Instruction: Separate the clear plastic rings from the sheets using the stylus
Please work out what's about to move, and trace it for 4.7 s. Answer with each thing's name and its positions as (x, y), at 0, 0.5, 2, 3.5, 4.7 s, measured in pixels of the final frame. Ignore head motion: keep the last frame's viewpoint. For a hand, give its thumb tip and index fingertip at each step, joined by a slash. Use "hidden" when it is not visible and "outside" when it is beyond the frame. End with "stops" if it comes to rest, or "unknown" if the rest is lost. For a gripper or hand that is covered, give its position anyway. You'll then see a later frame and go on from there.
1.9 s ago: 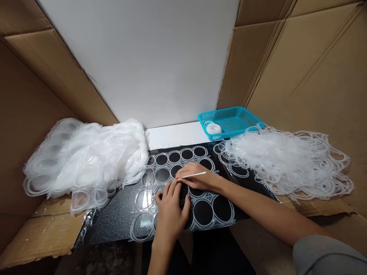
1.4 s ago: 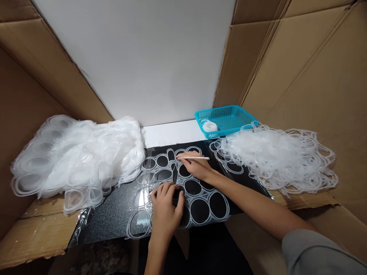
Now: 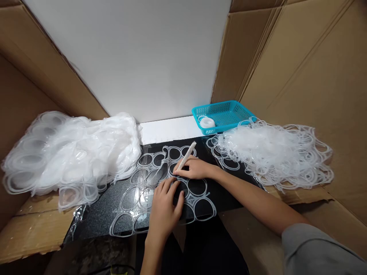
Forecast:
white stylus: (186, 157) (192, 181) (205, 158) (214, 162) (215, 181)
left hand: (181, 192)/(182, 182) (183, 190)/(185, 182) (196, 194)/(198, 183) (197, 193)/(198, 181) (200, 195)/(196, 179)
right hand: (175, 173)/(174, 177) (176, 175)/(172, 174) (191, 172)/(190, 176) (196, 173)/(194, 176) (196, 178)/(191, 180)

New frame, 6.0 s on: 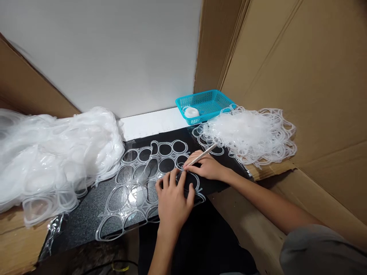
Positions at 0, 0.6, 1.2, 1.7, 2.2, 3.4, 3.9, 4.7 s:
white stylus: (202, 155) (199, 166) (196, 153) (202, 149) (198, 151) (203, 146) (188, 147) (198, 158)
clear plastic ring sheet: (150, 187) (149, 187) (147, 190) (148, 190) (148, 189) (146, 190) (145, 193) (147, 194)
right hand: (184, 168)/(183, 170) (182, 168)/(179, 169) (182, 166)/(181, 168) (184, 163)/(184, 165) (183, 166)/(183, 168) (186, 152)/(183, 154) (180, 169)/(180, 166) (182, 168)/(180, 171)

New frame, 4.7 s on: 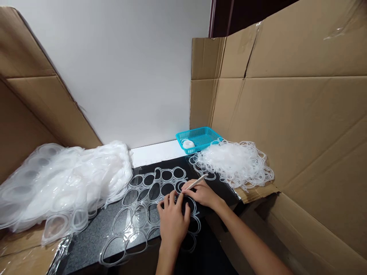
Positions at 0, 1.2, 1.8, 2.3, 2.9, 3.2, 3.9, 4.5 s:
white stylus: (196, 182) (201, 175) (199, 180) (200, 177) (199, 177) (199, 180) (187, 181) (185, 163)
right hand: (183, 190)/(181, 193) (188, 181)/(189, 182) (187, 186)/(188, 191) (186, 185)/(188, 189) (186, 185)/(188, 187) (186, 188)/(186, 192) (179, 184)/(178, 184) (181, 160)/(178, 162)

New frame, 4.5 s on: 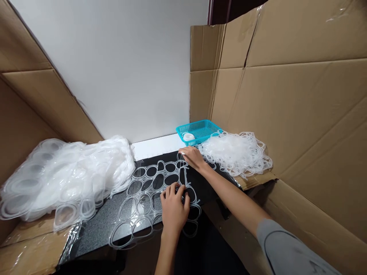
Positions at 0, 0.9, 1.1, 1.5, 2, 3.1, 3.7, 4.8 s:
white stylus: (185, 155) (192, 157) (197, 159) (202, 160) (201, 161) (201, 163) (201, 156) (196, 159)
left hand: (184, 193)/(186, 189) (180, 174)/(179, 175) (181, 170)/(182, 172) (189, 175)/(189, 177) (195, 178)/(192, 182) (181, 171)/(183, 173) (183, 177)/(187, 177) (184, 178)/(188, 177)
right hand: (181, 152)/(178, 154) (183, 157)/(179, 159) (187, 159)/(182, 160) (191, 161)/(186, 163) (189, 164)/(185, 166) (187, 170)/(183, 174) (186, 162)/(185, 165) (185, 168)/(184, 171)

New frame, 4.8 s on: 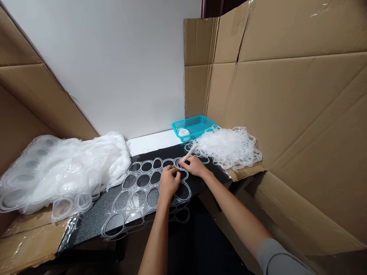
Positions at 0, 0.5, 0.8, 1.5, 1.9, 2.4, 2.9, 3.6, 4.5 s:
white stylus: (189, 154) (188, 154) (186, 159) (189, 156) (189, 155) (186, 163) (189, 158) (184, 162) (187, 148)
left hand: (177, 171)/(182, 171) (177, 172)/(181, 172) (178, 172)/(182, 170) (180, 176)/(184, 171) (180, 176)/(183, 171) (180, 176)/(182, 170) (179, 176)/(182, 171) (178, 176)/(182, 176) (179, 161)/(176, 163)

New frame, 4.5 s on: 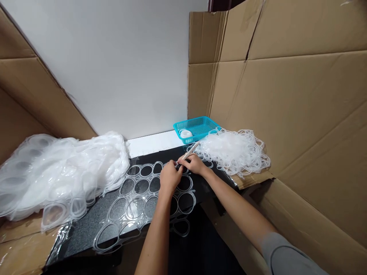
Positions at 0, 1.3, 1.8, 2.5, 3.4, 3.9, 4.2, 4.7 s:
white stylus: (190, 151) (190, 166) (173, 149) (177, 159) (182, 159) (183, 157) (186, 153) (187, 154)
clear plastic ring sheet: (145, 205) (147, 202) (165, 191) (168, 181) (168, 177) stops
left hand: (181, 166)/(177, 166) (173, 152)/(171, 163) (163, 140)/(161, 148) (167, 147)/(169, 152) (164, 148)/(165, 153) (162, 148)/(161, 156) (159, 146)/(160, 152) (156, 146)/(156, 152)
right hand: (179, 160)/(177, 164) (188, 158)/(185, 160) (173, 140)/(171, 141) (168, 150)/(167, 150) (171, 148)/(171, 153) (172, 147)/(172, 152) (177, 143)/(178, 148) (176, 144)/(178, 148)

